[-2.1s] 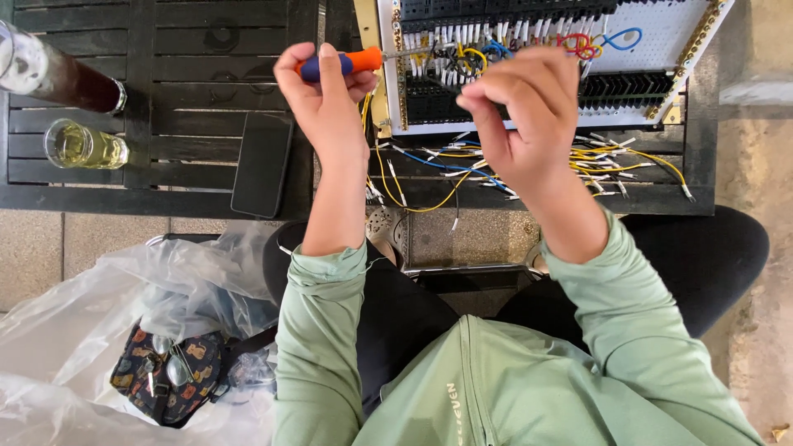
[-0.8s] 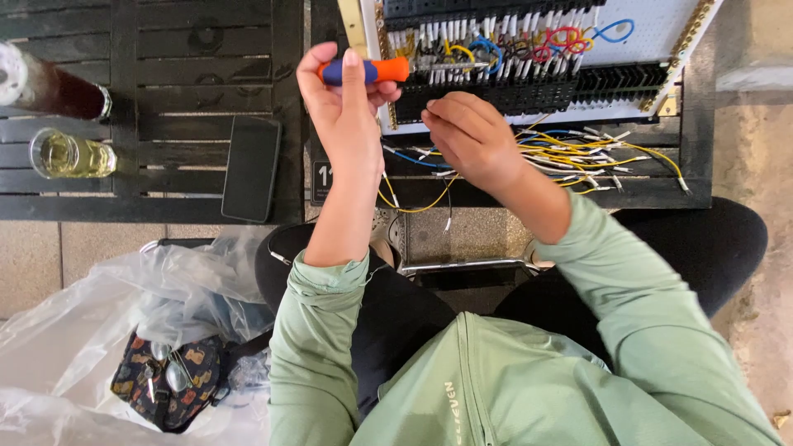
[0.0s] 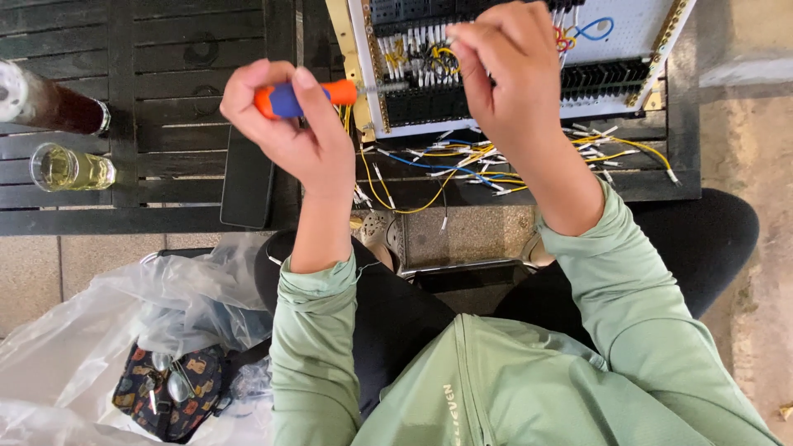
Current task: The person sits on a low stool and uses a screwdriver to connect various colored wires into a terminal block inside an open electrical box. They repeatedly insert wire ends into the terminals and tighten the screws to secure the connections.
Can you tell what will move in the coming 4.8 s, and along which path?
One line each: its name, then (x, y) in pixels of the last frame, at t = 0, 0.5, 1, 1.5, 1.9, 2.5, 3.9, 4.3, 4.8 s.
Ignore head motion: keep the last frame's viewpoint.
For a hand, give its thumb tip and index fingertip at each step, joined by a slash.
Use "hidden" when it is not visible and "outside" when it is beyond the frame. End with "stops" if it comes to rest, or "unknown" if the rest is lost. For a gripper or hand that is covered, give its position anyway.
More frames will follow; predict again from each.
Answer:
orange and blue screwdriver: (332, 93) (415, 335) (380, 149) (388, 115) (385, 122) (389, 84) (395, 78) (397, 82) (404, 85)
short black wire with white ends: (428, 64) (426, 66) (425, 67) (424, 68) (415, 63) (424, 56) (430, 46) (431, 52) (436, 58)
left hand: (296, 79)/(270, 73) (453, 379)/(453, 399) (426, 153)/(379, 106) (399, 34)/(392, 35) (389, 47)/(382, 50) (410, 67)/(409, 53) (413, 62)/(416, 55) (416, 65)/(418, 63) (420, 67)/(423, 68)
right hand: (462, 37)/(452, 35) (447, 44)/(449, 38) (432, 41)/(427, 29) (437, 85)/(441, 78) (435, 55)/(436, 60) (425, 64)/(437, 22) (442, 35)/(444, 37) (441, 39)/(446, 39) (483, 105)/(482, 104)

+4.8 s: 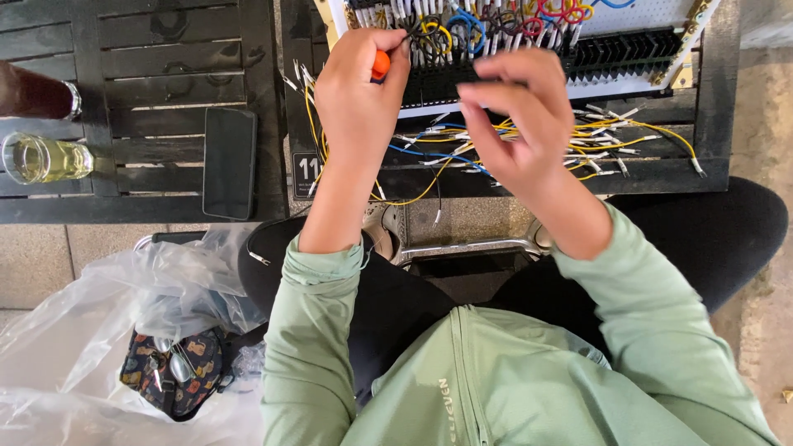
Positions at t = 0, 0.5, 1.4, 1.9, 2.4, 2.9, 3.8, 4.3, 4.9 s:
orange and blue screwdriver: (379, 66) (378, 66) (369, 67) (350, 104) (396, 118) (412, 121) (418, 124) (421, 122) (455, 187)
left hand: (397, 43)/(401, 45) (399, 40)/(399, 44) (399, 53)/(396, 37) (349, 101)/(324, 89) (405, 133)/(401, 126) (428, 185)/(450, 160) (430, 175)/(438, 151) (424, 170)/(432, 169) (471, 182)/(479, 155)
right hand: (467, 93)/(465, 92) (457, 237)/(453, 233) (464, 214)/(461, 209) (458, 218)/(455, 215) (464, 221)/(461, 217) (463, 218)/(460, 215) (475, 213)/(470, 212) (642, 91)/(641, 83) (546, 124)/(556, 130)

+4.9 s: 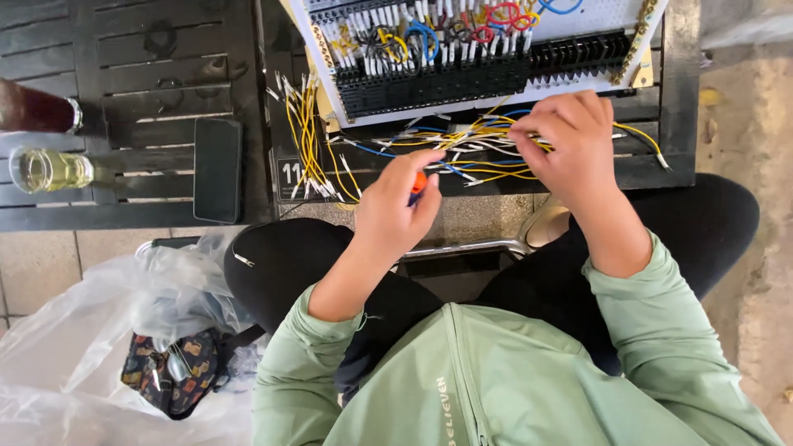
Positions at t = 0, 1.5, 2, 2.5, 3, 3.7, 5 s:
orange and blue screwdriver: (418, 186) (478, 419) (461, 293) (450, 213) (460, 215) (387, 149) (344, 104)
short yellow wire with white ends: hidden hidden hidden hidden (513, 140) (410, 182) (345, 46)
left hand: (433, 181)/(439, 156) (510, 420)/(512, 423) (459, 388)/(501, 400) (474, 211)/(487, 202) (481, 212)/(494, 203) (423, 143)/(420, 140) (358, 102)/(358, 96)
right hand: (509, 126)/(517, 131) (533, 122)/(536, 125) (536, 147)/(548, 150) (556, 124)/(569, 129) (535, 130)/(535, 131) (413, 95)/(419, 83) (353, 40)/(355, 54)

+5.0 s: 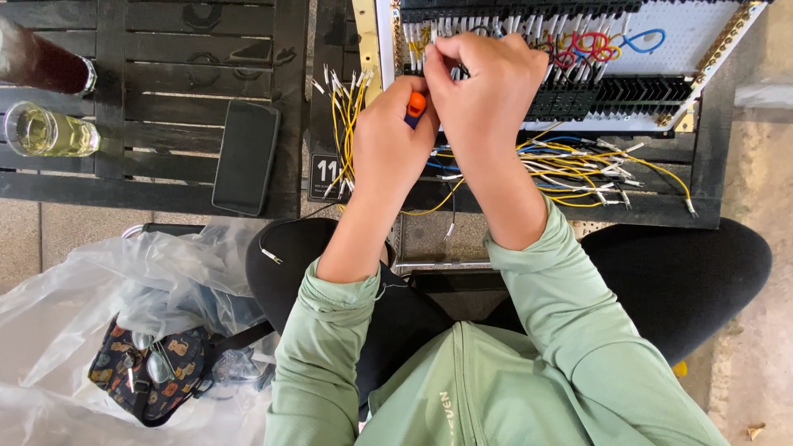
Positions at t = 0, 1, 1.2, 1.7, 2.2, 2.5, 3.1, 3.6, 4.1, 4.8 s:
orange and blue screwdriver: (415, 108) (411, 102) (412, 102) (414, 103) (407, 100) (364, 65) (481, 97) (480, 76) (456, 44) (413, 39)
short yellow wire with white ends: (430, 50) (429, 46) (429, 46) (430, 47) (432, 47) (435, 137) hidden hidden hidden (435, 140)
left hand: (431, 108)/(431, 101) (427, 98)/(430, 95) (428, 102)/(430, 94) (430, 100)/(431, 94) (420, 102)/(422, 78) (358, 88)/(337, 57) (486, 113)/(522, 73) (501, 64)/(478, 19) (477, 56)/outside (412, 27)/(376, 11)
right hand: (440, 44)/(440, 59) (441, 39)/(438, 52) (441, 42)/(437, 51) (443, 41)/(438, 55) (441, 39)/(435, 40) (440, 38)/(440, 36) (460, 53)/(471, 79) (473, 51)/(452, 55) (454, 36)/(445, 42) (454, 39)/(448, 56)

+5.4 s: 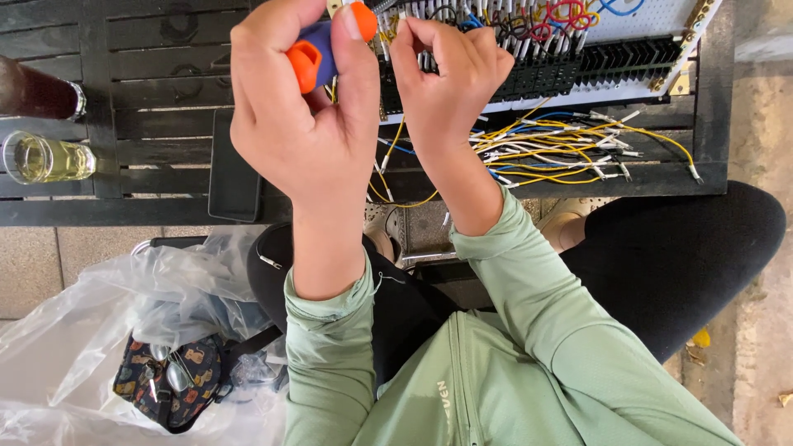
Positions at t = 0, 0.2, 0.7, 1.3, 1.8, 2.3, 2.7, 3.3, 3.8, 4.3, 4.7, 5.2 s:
orange and blue screwdriver: (347, 27) (350, 27) (354, 31) (389, 51) (420, 62) (402, 41) (403, 41) (396, 33) (391, 38) (393, 39) (402, 60) (300, 54)
short yellow wire with white ends: (399, 128) (399, 128) (398, 129) hidden hidden hidden hidden hidden hidden hidden hidden (413, 80)
left hand: (336, 14)/(317, 10) (339, 13)/(324, 14) (354, 11)/(336, 16) (400, 28)/(390, 15) (429, 56)/(416, 7) (438, 49)/(406, 48) (423, 42)/(387, 18) (409, 43)/outside (414, 32)/(369, 2) (414, 39)/(372, 7) (419, 62)/(428, 7) (232, 29)/(208, 4)
right hand: (412, 19)/(407, 35) (411, 20)/(405, 36) (405, 18)/(405, 25) (426, 27)/(404, 21) (435, 32)/(418, 40) (415, 25)/(407, 27) (418, 27)/(406, 25) (420, 24)/(405, 32) (422, 22)/(411, 45) (426, 26)/(415, 59) (428, 36)/(412, 52) (432, 121)/(423, 110)

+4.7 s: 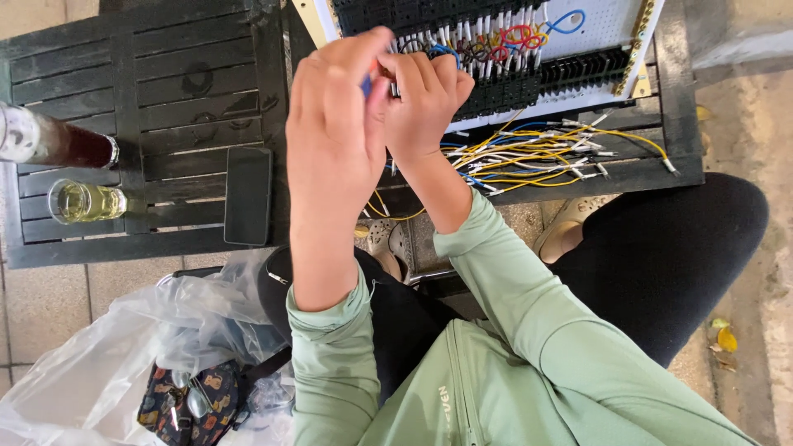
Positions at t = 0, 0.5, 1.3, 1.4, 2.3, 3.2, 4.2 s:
orange and blue screwdriver: (368, 84) (290, 88) (305, 78) (305, 77) (311, 79) (306, 78) (316, 79)
short yellow wire with white ends: hidden (394, 105) (350, 57) (355, 57) (359, 58) (367, 63) hidden
left hand: (382, 84)/(383, 43) (236, 74)/(219, 58) (255, 80)/(265, 78) (254, 79)/(262, 77) (260, 80)/(268, 78) (255, 73)/(255, 70) (272, 78)/(282, 76)
right hand: (401, 68)/(389, 82) (414, 139)/(404, 130) (362, 58)/(369, 65) (368, 61)/(372, 63) (364, 76)/(368, 60) (373, 74)/(372, 65) unknown

